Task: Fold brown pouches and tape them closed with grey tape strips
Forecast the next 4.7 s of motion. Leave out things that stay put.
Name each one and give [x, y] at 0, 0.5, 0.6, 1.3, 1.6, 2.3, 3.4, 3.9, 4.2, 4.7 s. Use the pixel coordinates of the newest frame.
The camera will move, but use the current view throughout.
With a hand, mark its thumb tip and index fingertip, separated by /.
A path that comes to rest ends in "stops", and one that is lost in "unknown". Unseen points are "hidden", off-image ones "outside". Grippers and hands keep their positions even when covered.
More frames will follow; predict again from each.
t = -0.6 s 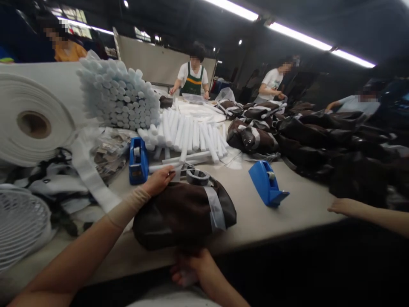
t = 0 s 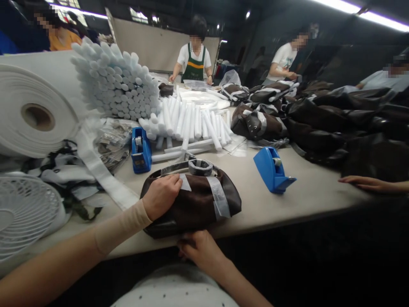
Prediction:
translucent white wrapping strip: [184, 182] [180, 186] [181, 186] [179, 189] [178, 190] [172, 202] [178, 198] [178, 193] [176, 195] [176, 199]
left hand: [178, 183]/[181, 182] [177, 191]/[181, 190] [177, 193]/[179, 194] [177, 199]/[183, 197] [176, 200]/[182, 198] [169, 190]/[172, 188] [175, 205]/[179, 204] [182, 215]/[181, 203] [182, 216]/[181, 203] [177, 225]/[181, 214]
right hand: [180, 242]/[180, 252] [182, 248]/[180, 236] [175, 249]/[172, 238] [179, 251]/[178, 240] [169, 279]/[166, 261] [170, 199]/[172, 199] [181, 196]/[182, 194] [189, 188]/[181, 180] [187, 194]/[182, 191] [186, 205]/[178, 201]

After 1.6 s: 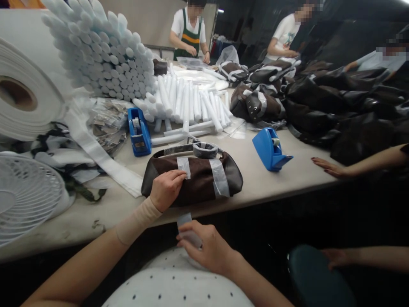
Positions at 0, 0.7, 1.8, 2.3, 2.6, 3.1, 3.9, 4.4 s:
translucent white wrapping strip: [183, 169] [178, 180] [183, 177] [183, 173] [182, 174] [183, 177] stops
left hand: [182, 179]/[187, 177] [175, 169]/[177, 167] [181, 183]/[184, 183] [189, 192]/[186, 181] [189, 193]/[187, 182] [185, 201]/[189, 190] [179, 204]/[181, 184] [174, 198]/[178, 178]
right hand: [183, 245]/[178, 231] [177, 177]/[178, 178] [186, 176]/[187, 173] [193, 168]/[185, 161] [192, 172]/[187, 169] [192, 182]/[184, 179] [187, 187]/[183, 183] [188, 188]/[183, 185]

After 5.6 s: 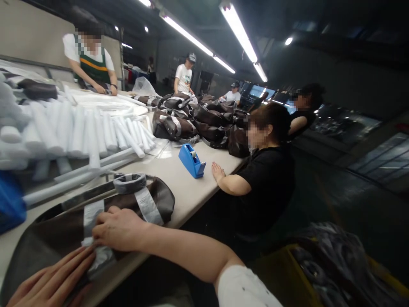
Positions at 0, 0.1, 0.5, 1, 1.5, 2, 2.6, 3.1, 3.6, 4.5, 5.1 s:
translucent white wrapping strip: [95, 232] [93, 232] [91, 233] [90, 233] [87, 234] [101, 240] [95, 238] [100, 240] [86, 207] [92, 224] [90, 222]
right hand: [90, 243]/[97, 238] [93, 238]/[99, 236] [94, 229]/[96, 229] [90, 241]/[98, 238] [94, 245]/[94, 241] [31, 247]/[29, 245] outside outside outside [92, 228]/[85, 234] [99, 226]/[100, 224]

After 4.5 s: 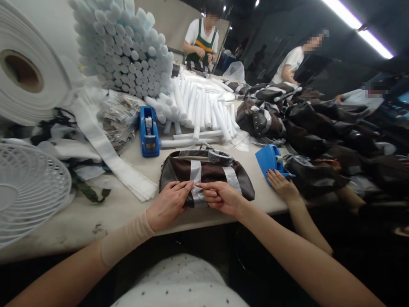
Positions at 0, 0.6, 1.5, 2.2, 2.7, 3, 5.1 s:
brown leather pouch: [206, 179] [206, 179] [206, 179] [206, 179] [206, 179] [206, 179] [226, 185]
translucent white wrapping strip: [196, 181] [197, 179] [198, 179] [197, 179] [198, 175] [201, 180] [206, 186]
left hand: [183, 203]/[195, 184] [179, 203]/[198, 186] [179, 204]/[198, 188] [179, 204]/[197, 188] [180, 203]/[194, 191] [179, 203]/[198, 189] [202, 200]/[206, 170]
right hand: [202, 186]/[197, 186] [201, 185]/[205, 185] [201, 186]/[203, 184] [198, 192]/[196, 192] [195, 189]/[195, 193] [200, 181]/[200, 183] [259, 185]/[249, 180]

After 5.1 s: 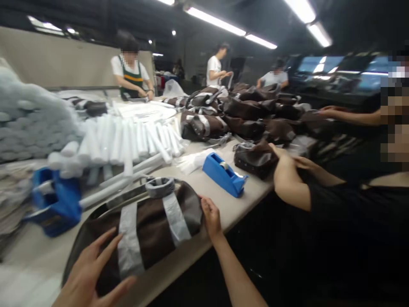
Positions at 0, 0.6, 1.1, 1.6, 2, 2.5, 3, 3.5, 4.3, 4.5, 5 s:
brown leather pouch: [141, 237] [141, 234] [145, 228] [136, 233] [140, 231] [127, 242] [127, 242] [127, 242] [144, 234] [144, 232] [144, 230]
translucent white wrapping strip: [129, 243] [121, 250] [129, 237] [125, 241] [128, 240] stops
white foam stick: hidden hidden hidden hidden hidden hidden [160, 135] [211, 148] [237, 225] [226, 221] [197, 225]
left hand: [128, 268]/[116, 226] [137, 229]/[133, 204] [108, 222]/[106, 204] [135, 262]/[123, 225] [137, 264]/[125, 227] [44, 291]/[42, 262] [75, 213]/[82, 207] [64, 222]/[68, 212] [80, 235]/[74, 224] [80, 234]/[81, 223] [52, 245]/[70, 227]
right hand: [202, 200]/[197, 197] [173, 196]/[166, 181] [166, 188]/[161, 182] [164, 232]/[157, 202] [172, 245]/[160, 208] [178, 208]/[170, 192] [142, 144]/[153, 142] [240, 180]/[243, 170] [265, 226]/[263, 219] [252, 216]/[250, 209] [222, 207]/[215, 192]

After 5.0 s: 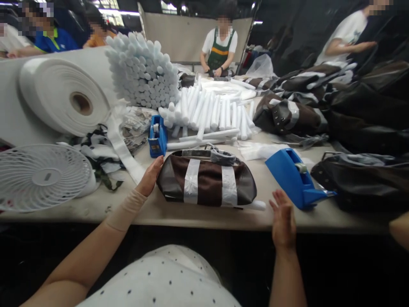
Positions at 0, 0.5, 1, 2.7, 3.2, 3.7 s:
brown leather pouch: [206, 181] [204, 179] [203, 180] hidden [186, 50] [185, 72]
white foam stick: [246, 206] [206, 204] [205, 203] hidden hidden hidden
left hand: [160, 159]/[165, 156] [161, 168]/[162, 161] [156, 165]/[161, 163] unknown
right hand: [286, 204]/[279, 189] [262, 186]/[261, 174] [270, 183]/[260, 178] unknown

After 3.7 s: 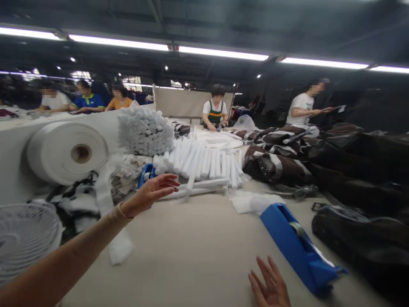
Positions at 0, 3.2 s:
left hand: [174, 188]/[177, 179] [172, 180]/[190, 196]

